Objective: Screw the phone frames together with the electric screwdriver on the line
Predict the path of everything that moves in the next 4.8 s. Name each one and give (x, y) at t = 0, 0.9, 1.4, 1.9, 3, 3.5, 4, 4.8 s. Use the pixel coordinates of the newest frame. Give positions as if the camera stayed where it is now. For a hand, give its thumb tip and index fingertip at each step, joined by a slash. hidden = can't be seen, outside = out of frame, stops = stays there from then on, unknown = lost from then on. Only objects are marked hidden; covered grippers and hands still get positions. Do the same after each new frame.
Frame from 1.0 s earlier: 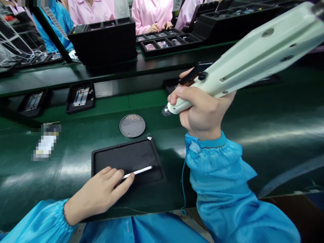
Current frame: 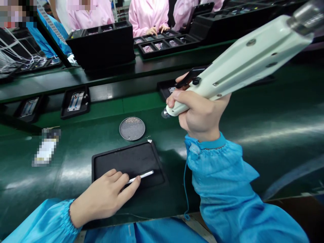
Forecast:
white electric screwdriver: (237, 68) (225, 70) (219, 75) (243, 65) hidden hidden (201, 86) (128, 109)
black tray: (129, 168) (129, 168) (129, 168) (126, 173) (111, 99) stops
silver phone frame with blue strips: (132, 180) (133, 180) (128, 171) (123, 168) (109, 97) stops
black tray: (170, 90) (170, 90) (170, 90) (170, 90) (162, 95) (143, 113) (127, 181) (129, 176)
silver phone frame with blue strips: (174, 90) (174, 90) (174, 90) (174, 90) (162, 93) (134, 107) (125, 182) (128, 174)
left hand: (123, 187)/(138, 177) (121, 188)/(134, 179) (119, 170)/(128, 162) (106, 152)/(109, 153) (158, 107)/(156, 102) (121, 133)/(113, 133) (118, 207)/(117, 197) (133, 181)/(135, 171)
right hand: (173, 91)/(182, 89) (170, 92)/(178, 90) (170, 94)/(179, 88) (185, 81)/(201, 74) unknown

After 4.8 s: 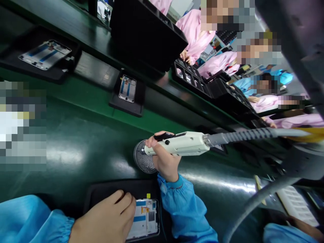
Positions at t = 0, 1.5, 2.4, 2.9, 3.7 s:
white electric screwdriver: (180, 144) (205, 228) (200, 227) (282, 225) hidden
silver phone frame with blue strips: (133, 219) (133, 214) (132, 214) (137, 214) outside
left hand: (132, 227)/(135, 210) (134, 234)/(136, 200) (134, 236)/(135, 201) (134, 228)/(137, 198) outside/(152, 229)
right hand: (153, 141)/(158, 136) (158, 205)/(162, 194) (152, 204)/(156, 198) (213, 192)/(223, 184) outside

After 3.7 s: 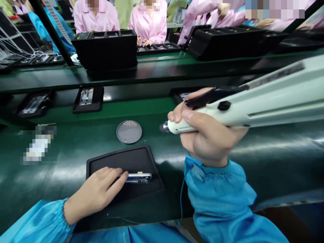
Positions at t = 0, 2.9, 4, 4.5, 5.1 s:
white electric screwdriver: (253, 105) (250, 94) (234, 85) (280, 81) (150, 105)
black tray: (125, 175) (131, 161) (117, 101) stops
silver phone frame with blue strips: (129, 178) (128, 167) (117, 100) stops
black tray: (183, 96) (183, 96) (175, 97) (139, 140) (128, 176)
silver phone frame with blue strips: (186, 96) (186, 96) (178, 93) (135, 137) (124, 182)
left hand: (116, 180)/(128, 173) (107, 163)/(115, 156) (166, 109)/(164, 103) (100, 163)/(106, 161) (124, 188)/(128, 180)
right hand: (184, 110)/(193, 99) (208, 86)/(221, 86) (210, 85)/(211, 86) (226, 83)/(247, 82) (133, 114)/(137, 108)

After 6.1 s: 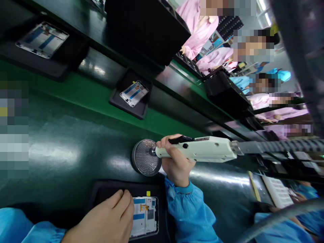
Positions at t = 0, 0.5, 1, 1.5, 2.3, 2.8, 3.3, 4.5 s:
white electric screwdriver: (198, 149) outside outside outside outside hidden hidden hidden
silver phone frame with blue strips: (134, 217) (133, 216) (132, 216) (133, 216) (136, 216) outside outside (139, 237)
left hand: (131, 227)/(134, 210) (130, 237)/(133, 213) (133, 233)/(135, 211) (134, 234)/(135, 215) (133, 237)/(135, 204) outside outside outside
right hand: (165, 142)/(171, 139) (182, 215)/(191, 200) (163, 214)/(169, 201) (160, 210)/(164, 206) (223, 211)/(246, 205) unknown

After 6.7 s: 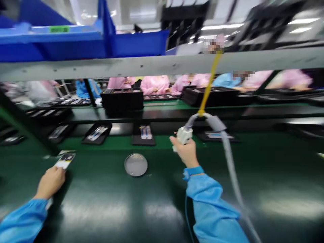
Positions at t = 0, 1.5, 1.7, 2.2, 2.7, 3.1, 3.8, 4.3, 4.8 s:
white electric screwdriver: (183, 136) (169, 148) (146, 161) (146, 161) (146, 161) (146, 161) (146, 161) (146, 161) (152, 151)
phone with white battery: (62, 164) (126, 222) (127, 221) (129, 231) (130, 235) (129, 235) (129, 232) (130, 232) (132, 217)
left hand: (68, 173)/(64, 169) outside/(131, 218) (122, 242)/(130, 219) outside/(133, 225) outside/(133, 224) outside/(133, 225) outside/(133, 225) outside/(132, 226) (127, 237)/(132, 215)
right hand: (170, 139)/(173, 136) (169, 150)/(176, 146) (171, 167)/(182, 160) (142, 220)/(140, 222) (142, 221)/(145, 229) (140, 222)/(143, 228) (144, 223)/(145, 224) (152, 199)/(150, 197) (166, 158)/(169, 145)

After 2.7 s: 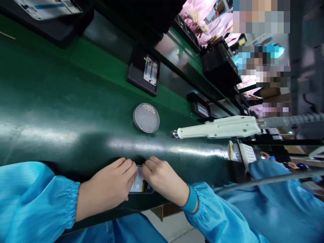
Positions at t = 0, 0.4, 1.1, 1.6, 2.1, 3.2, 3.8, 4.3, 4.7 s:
white electric screwdriver: (220, 128) (220, 128) (220, 128) (220, 128) (260, 124) (203, 150) (191, 147) (217, 129) (225, 74)
phone with white battery: (134, 180) (134, 180) (136, 179) (137, 179) (142, 169) (144, 168) (144, 170) (142, 170) (137, 166)
left hand: (129, 194)/(136, 169) (130, 196)/(135, 170) (131, 187)/(136, 170) (129, 193)/(134, 171) (131, 180)/(135, 163) (137, 184)/(141, 165) (134, 188)/(142, 168) (136, 183)/(136, 169) (136, 144)/(142, 134)
right hand: (144, 168)/(147, 174) (143, 169)/(144, 172) (149, 171)/(148, 170) (165, 156)/(164, 154) (209, 125)/(217, 110) (203, 157)/(196, 145) (186, 153)/(187, 144) (215, 140)/(223, 128) (186, 101)/(194, 92)

